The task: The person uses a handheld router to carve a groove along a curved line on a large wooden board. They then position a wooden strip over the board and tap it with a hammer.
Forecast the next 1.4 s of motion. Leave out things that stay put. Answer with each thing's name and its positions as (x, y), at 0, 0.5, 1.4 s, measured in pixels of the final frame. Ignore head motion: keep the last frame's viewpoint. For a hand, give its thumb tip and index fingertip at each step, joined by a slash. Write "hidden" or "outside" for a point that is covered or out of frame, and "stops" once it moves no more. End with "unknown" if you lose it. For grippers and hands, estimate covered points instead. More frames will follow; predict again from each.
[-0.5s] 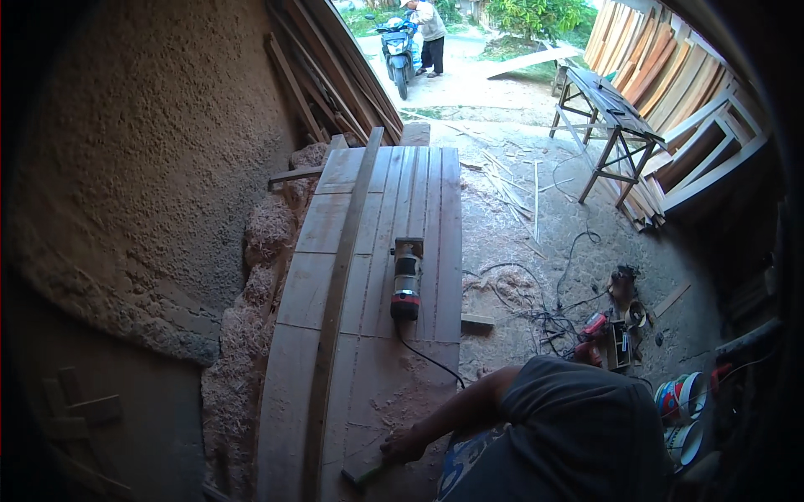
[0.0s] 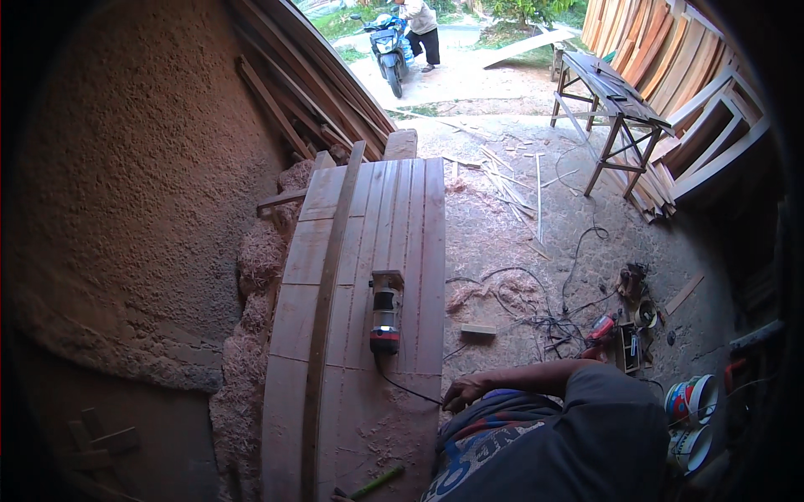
right hand: (448, 411)/(445, 412) (528, 369)/(528, 366) (522, 364)/(520, 360)

